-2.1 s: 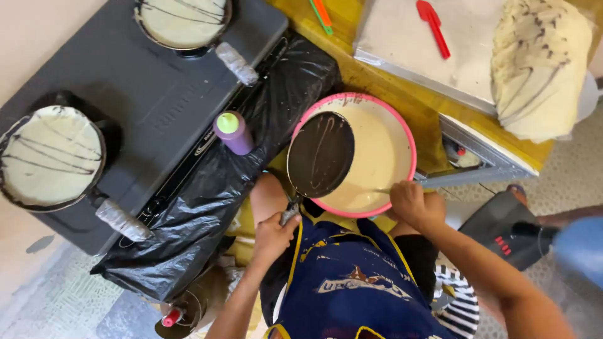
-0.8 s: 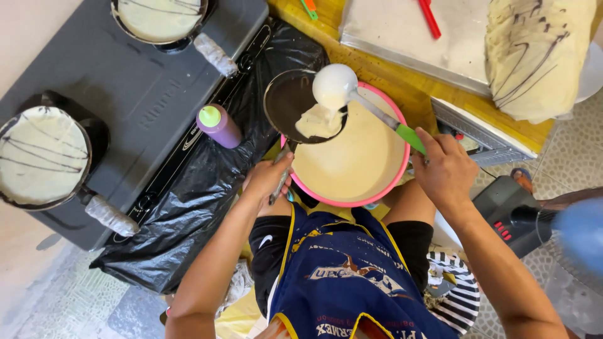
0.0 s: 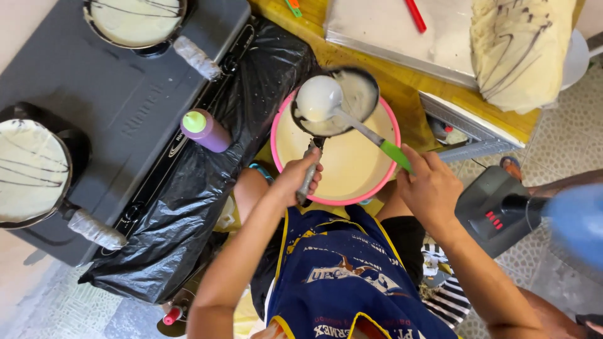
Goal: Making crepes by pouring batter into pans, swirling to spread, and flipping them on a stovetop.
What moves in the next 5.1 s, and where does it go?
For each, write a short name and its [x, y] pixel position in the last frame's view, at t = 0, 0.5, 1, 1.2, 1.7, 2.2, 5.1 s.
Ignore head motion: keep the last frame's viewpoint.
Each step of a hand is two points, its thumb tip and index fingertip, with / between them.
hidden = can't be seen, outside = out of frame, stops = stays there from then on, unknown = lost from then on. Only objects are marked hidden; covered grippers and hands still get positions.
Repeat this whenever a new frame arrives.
black crepe pan with wrapped handle: [339, 104] [360, 142] [350, 124] [348, 123] [353, 145] [334, 141] hidden
black crepe pan with wrapped handle: [30, 174] [30, 174] [30, 174] [30, 174] [30, 174] [30, 174] outside
ladle with green handle: [358, 126] [384, 134] [410, 148] [414, 138] [383, 178] [372, 190] [385, 201]
left hand: [317, 148]/[321, 169] [331, 187]/[323, 199] [325, 189]/[321, 198] [322, 187]/[318, 197] [285, 186]/[281, 180] [284, 184]/[283, 190] [247, 164]/[245, 157]
right hand: [406, 170]/[405, 147] [415, 174]/[422, 158] [457, 193]/[458, 169] [451, 186]/[458, 164] [409, 196]/[406, 190] [382, 204]/[378, 193] outside

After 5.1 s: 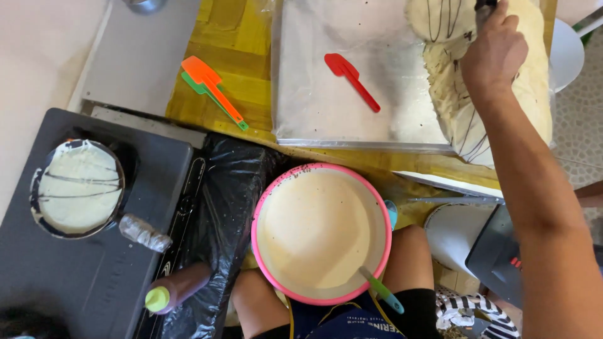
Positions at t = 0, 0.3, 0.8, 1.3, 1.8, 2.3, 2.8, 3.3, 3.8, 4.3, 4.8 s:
black crepe pan with wrapped handle: [485, 8] [243, 148] outside [216, 315] [299, 302] [164, 303] [159, 316] [288, 259] [285, 258] [287, 261] [285, 265]
ladle with green handle: [379, 287] [379, 287] [379, 287] [379, 287] [379, 287] [379, 287] [379, 287] [379, 287] [374, 288] [397, 257] [362, 278]
purple squeeze bottle with green cap: [178, 287] [178, 287] [178, 287] [292, 310] [371, 301] [270, 248] [226, 261] [189, 272] stops
left hand: [212, 333]/[211, 319] [295, 309]/[272, 271] outside outside outside outside outside outside outside [282, 333]/outside [277, 318]/[270, 338]
right hand: [482, 48]/[502, 7] [345, 210]/[319, 234] [197, 311]/[195, 254] [258, 335]/[268, 274] [346, 323]/[358, 276] [257, 268]/[262, 225] [228, 285]/[225, 274] [483, 314]/[491, 322] [378, 294]/[388, 291] [441, 269]/[436, 269] [426, 307]/[414, 282]

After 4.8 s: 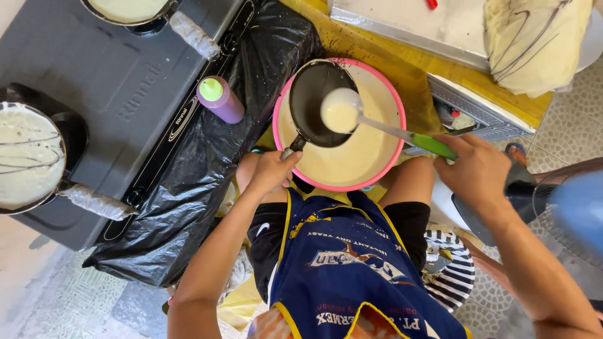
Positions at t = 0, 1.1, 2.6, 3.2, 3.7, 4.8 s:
black crepe pan with wrapped handle: [318, 107] [344, 88] [368, 118] [347, 118] [344, 126] [336, 85]
black crepe pan with wrapped handle: [130, 10] [130, 10] [130, 10] [130, 10] [130, 10] outside
ladle with green handle: [388, 129] [375, 113] [416, 105] [416, 104] [384, 157] hidden
left hand: [299, 153]/[288, 171] [334, 143]/[335, 160] [341, 187]/[334, 195] [325, 181]/[315, 191] [278, 173]/[276, 167] [321, 150]/[318, 163]
right hand: [442, 156]/[438, 132] [430, 153]/[425, 133] [450, 150]/[461, 130] [441, 148]/[451, 131] [413, 174]/[411, 166] [179, 12]/[193, 31]

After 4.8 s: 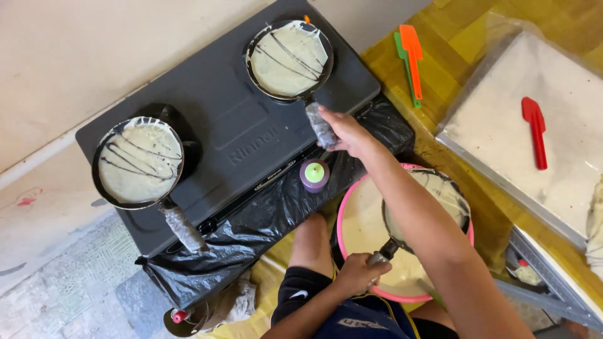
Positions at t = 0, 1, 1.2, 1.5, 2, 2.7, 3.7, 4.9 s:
black crepe pan with wrapped handle: [424, 209] [268, 61] [269, 64] [269, 66] [283, 73] stops
black crepe pan with wrapped handle: [289, 61] outside outside outside outside [240, 202] [415, 276] [349, 195]
purple squeeze bottle with green cap: [315, 175] [315, 175] [315, 175] [315, 175] [315, 175] [314, 180] [474, 302] hidden
left hand: [388, 263]/[379, 274] [315, 104]/[325, 113] [313, 111]/[331, 114] [320, 111]/[338, 112] [406, 198]/[416, 191] [262, 290]/[256, 288] [376, 314]/[366, 298] [322, 285]/[318, 287]
right hand: [320, 109]/[320, 119] outside/[596, 261] outside outside outside [301, 200]/[323, 164] [448, 304]/[475, 283] [517, 156]/[533, 143]

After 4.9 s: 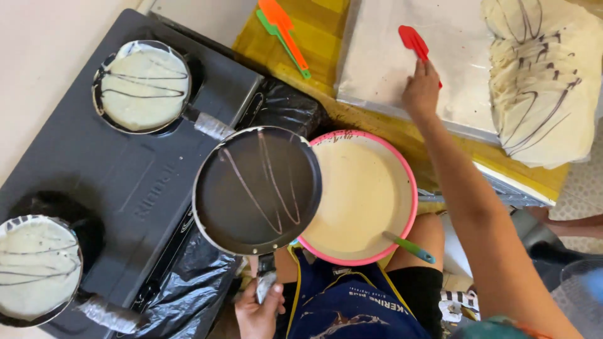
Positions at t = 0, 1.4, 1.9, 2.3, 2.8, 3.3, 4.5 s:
black crepe pan with wrapped handle: [257, 192] [501, 316] [514, 331] [370, 205] [305, 203] [316, 211] [315, 189]
ladle with green handle: [408, 247] [408, 247] [408, 247] [408, 247] [408, 247] [404, 209] [387, 199]
red spatula: [419, 54] [537, 316] outside [464, 188] [390, 99] stops
left hand: [277, 283]/[276, 286] outside/[424, 333] outside/[432, 336] [342, 295]/[337, 301] [301, 286]/[296, 300] [302, 277]/[296, 288] [300, 239]/[310, 249]
right hand: [410, 79]/[418, 61] [506, 328]/[504, 324] outside [454, 204]/[459, 186] [392, 195]/[399, 179] [435, 221]/[432, 219] [445, 230]/[438, 213]

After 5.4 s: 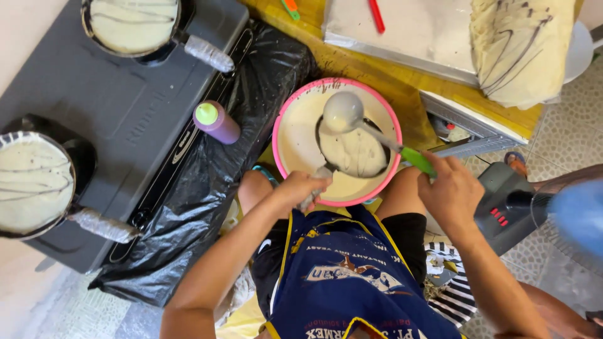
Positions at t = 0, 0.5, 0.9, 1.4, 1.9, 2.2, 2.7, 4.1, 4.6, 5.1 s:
black crepe pan with wrapped handle: [32, 186] [32, 186] [32, 186] [32, 186] [32, 186] [32, 186] [32, 186] [443, 25] outside outside
black crepe pan with wrapped handle: [351, 147] [368, 133] [365, 131] [340, 129] [344, 144] [344, 140] [317, 139] [39, 173] hidden hidden
ladle with green handle: [383, 139] [401, 135] [405, 147] [424, 124] [381, 181] [378, 190] [393, 191] stops
left hand: [331, 180]/[324, 191] [337, 202]/[332, 206] [336, 200]/[330, 206] [317, 198]/[312, 197] [289, 192]/[284, 181] [286, 194]/[288, 193] [316, 202]/[304, 191] [78, 211]/[93, 210] unknown
right hand: [428, 172]/[428, 149] [460, 175]/[454, 154] [467, 183]/[459, 160] [463, 167]/[468, 146] [407, 198]/[404, 188] [399, 201]/[386, 190] [280, 209]/[281, 200] [472, 117]/[455, 110] [540, 23]/outside outside

